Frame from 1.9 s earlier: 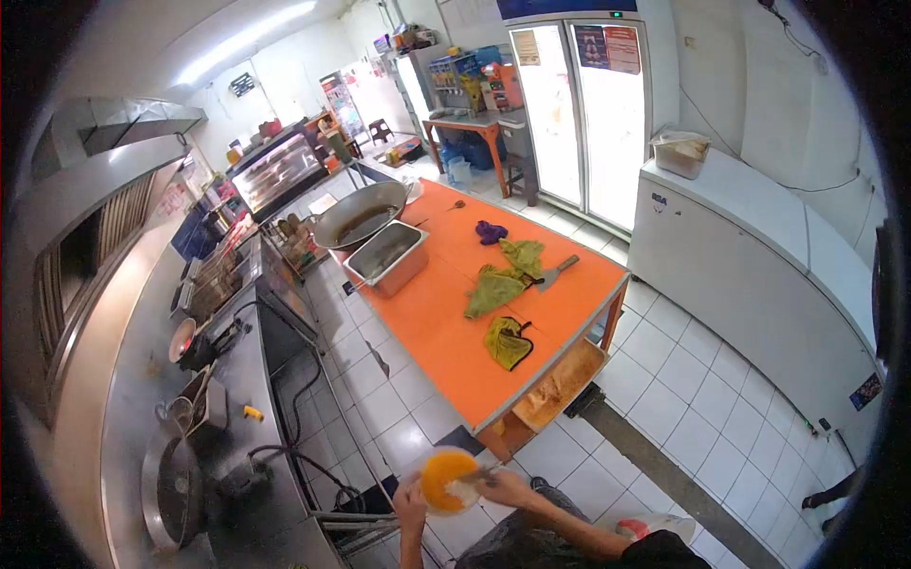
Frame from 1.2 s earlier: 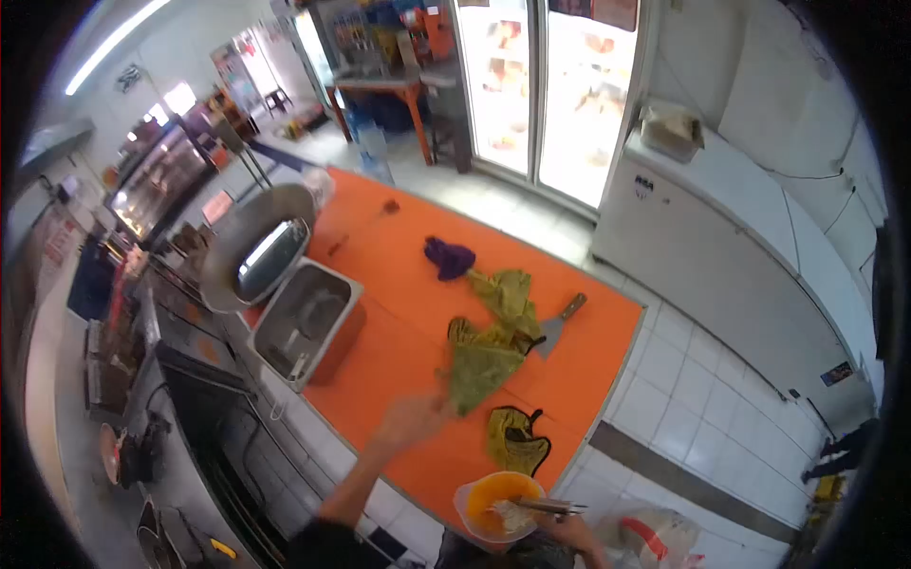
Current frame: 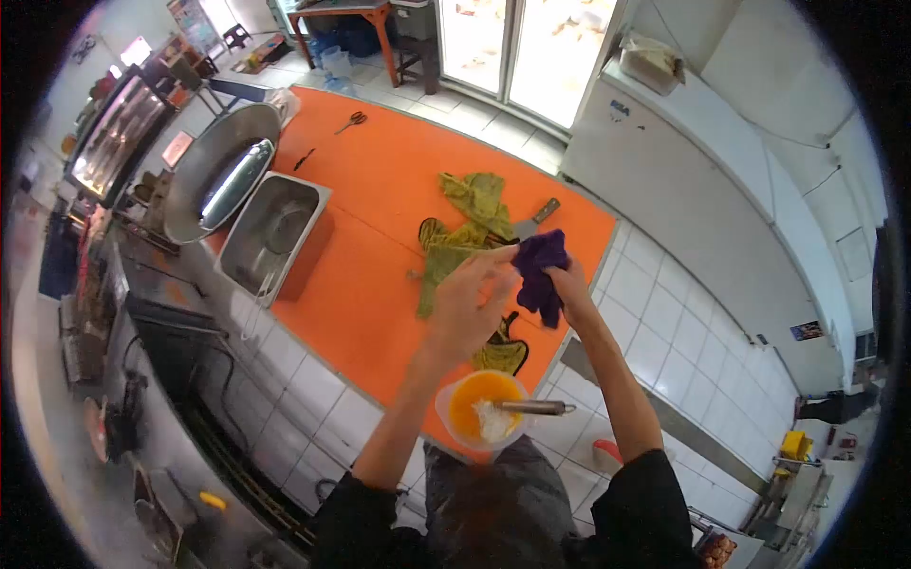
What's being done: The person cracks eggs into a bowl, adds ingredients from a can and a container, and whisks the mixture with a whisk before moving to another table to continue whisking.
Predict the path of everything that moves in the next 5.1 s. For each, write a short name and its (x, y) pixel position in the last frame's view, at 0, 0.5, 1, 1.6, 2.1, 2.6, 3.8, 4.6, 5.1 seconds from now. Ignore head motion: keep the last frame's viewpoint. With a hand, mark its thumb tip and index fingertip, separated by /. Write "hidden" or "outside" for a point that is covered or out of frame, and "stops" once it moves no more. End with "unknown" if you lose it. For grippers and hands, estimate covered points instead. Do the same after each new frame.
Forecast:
clear plastic jug of egg mixture: (484, 410) (482, 406) (471, 419) (478, 424) (471, 424) (467, 422) stops
metal whisk: (521, 408) (513, 434) (456, 441) (468, 424) (439, 430) (432, 440) (440, 429) (427, 431) (435, 430)
purple cloth: (541, 273) (517, 303) stops
left hand: (513, 269)/(513, 253) (543, 423)/(533, 419) (435, 414)/(444, 434) (444, 399)/(453, 417) (416, 406)/(433, 426) (400, 414)/(411, 433) (434, 393)/(443, 412) (409, 402)/(421, 422) (421, 401)/(428, 420)
right hand: (538, 254)/(535, 247) (543, 403)/(537, 397) (498, 453)/(494, 456) (494, 461)/(491, 459) (489, 460)/(486, 466) (484, 461)/(481, 470) (486, 457)/(482, 465) (484, 455)/(477, 467) (481, 458)/(472, 470)

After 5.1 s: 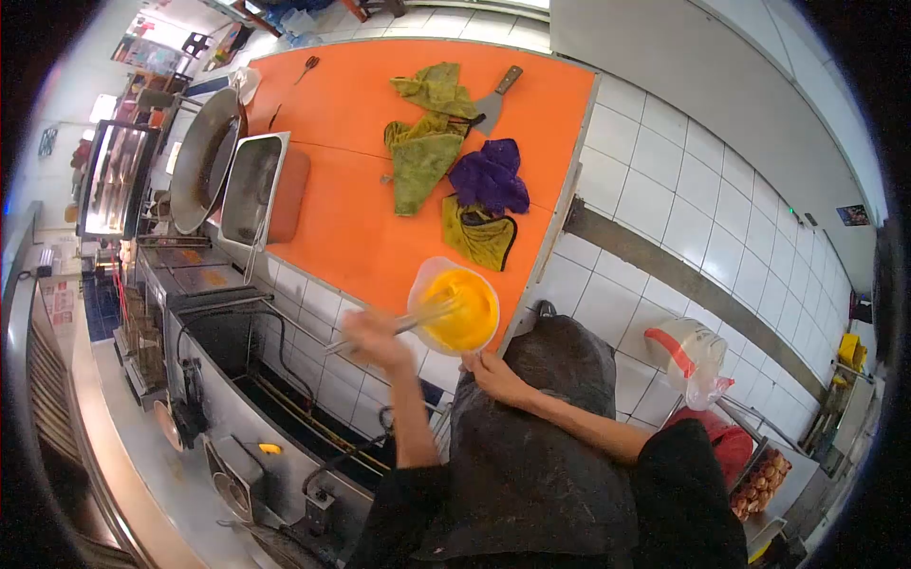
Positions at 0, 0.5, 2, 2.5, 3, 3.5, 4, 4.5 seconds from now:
metal whisk: (403, 324) (423, 320) (422, 316) (423, 317) (421, 317) (421, 317) (412, 315) (403, 310)
left hand: (373, 294)/(385, 313) (388, 293)/(397, 306) (386, 294)/(403, 304) (374, 290)/(387, 310) (367, 291)/(370, 306) (370, 286)/(385, 304) (376, 288)/(388, 306) (359, 286)/(375, 305)

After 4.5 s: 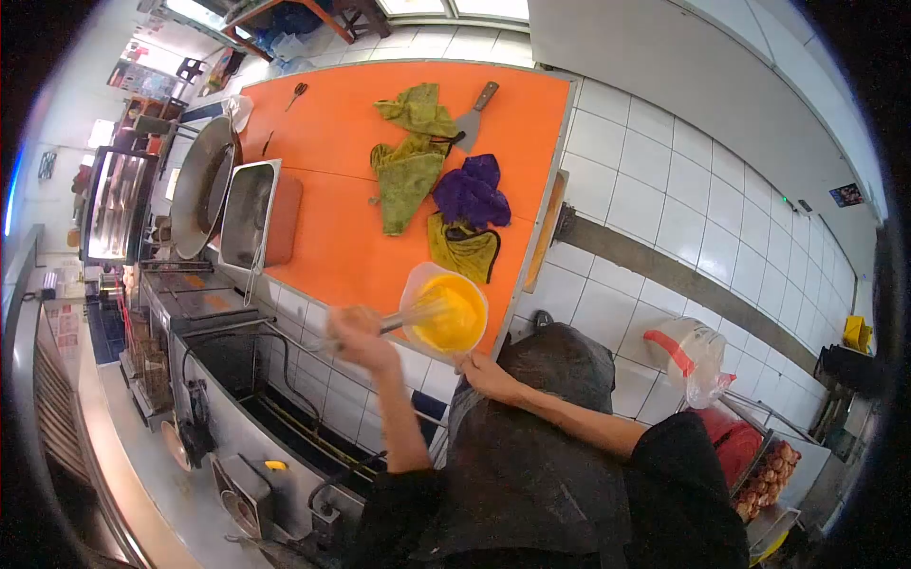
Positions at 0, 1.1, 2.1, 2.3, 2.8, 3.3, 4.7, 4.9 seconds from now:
clear plastic jug of egg mixture: (446, 310) (447, 313) (426, 320) stops
metal whisk: (389, 324) (409, 339) (361, 345) (372, 350) (377, 371) (366, 363) (375, 344) (365, 340)
left hand: (347, 303)/(362, 320) (360, 318)/(376, 332) (312, 339)/(334, 357) (330, 347)/(352, 364) (332, 368)/(354, 383) (322, 357)/(345, 372) (336, 325)/(357, 346) (326, 321)/(345, 344)
right hand: (455, 349)/(458, 368) (438, 358)/(434, 364) (440, 354)/(432, 364) (437, 354)/(432, 360) (430, 359)/(424, 361) (430, 360)/(424, 360) (430, 360)/(424, 369) (430, 358)/(424, 369)

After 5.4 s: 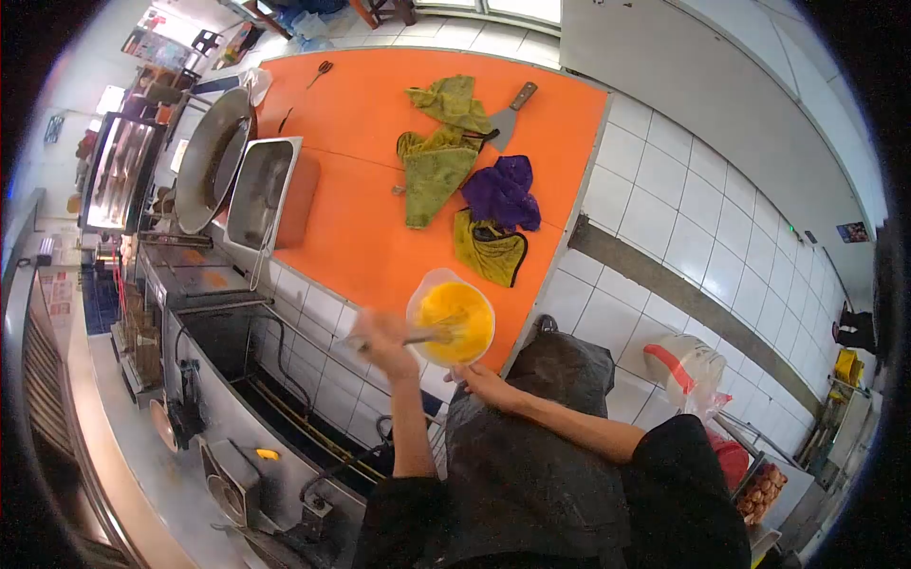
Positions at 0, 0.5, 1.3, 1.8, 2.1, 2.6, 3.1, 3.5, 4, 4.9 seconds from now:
metal whisk: (411, 337) (425, 323) (431, 329) (431, 318) (442, 304) (407, 321) (397, 335) (421, 322) (398, 330) (405, 322)
left hand: (361, 308)/(380, 337) (384, 301)/(397, 322) (378, 306)/(396, 318) (404, 290)/(413, 299) (417, 268)/(425, 282) (365, 291)/(378, 314) (350, 309)/(365, 334) (387, 296)/(402, 315) (372, 298)/(382, 316) (364, 288)/(374, 310)
right hand: (455, 358)/(446, 374) (459, 359)/(448, 370) (463, 357)/(456, 369) (474, 341)/(478, 355) (474, 343)/(477, 348) (470, 342)/(468, 356) (460, 356)/(452, 367) (461, 344)/(460, 358) (461, 347)/(458, 348) (460, 354)/(454, 361)

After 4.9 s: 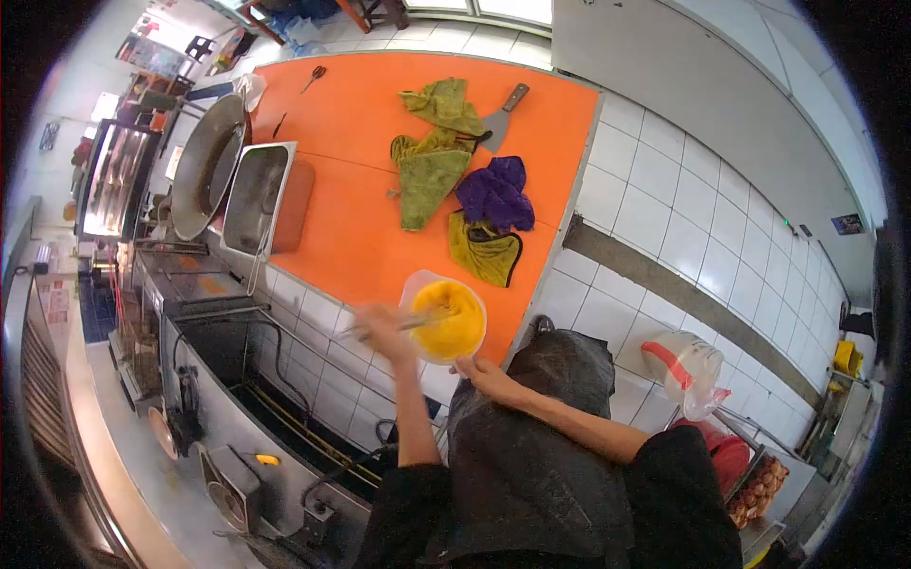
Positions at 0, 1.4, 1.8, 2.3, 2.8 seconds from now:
left hand: (360, 290)/(370, 312) (362, 292)/(378, 316) (332, 304)/(346, 325) (353, 299)/(370, 321) (360, 287)/(373, 299)

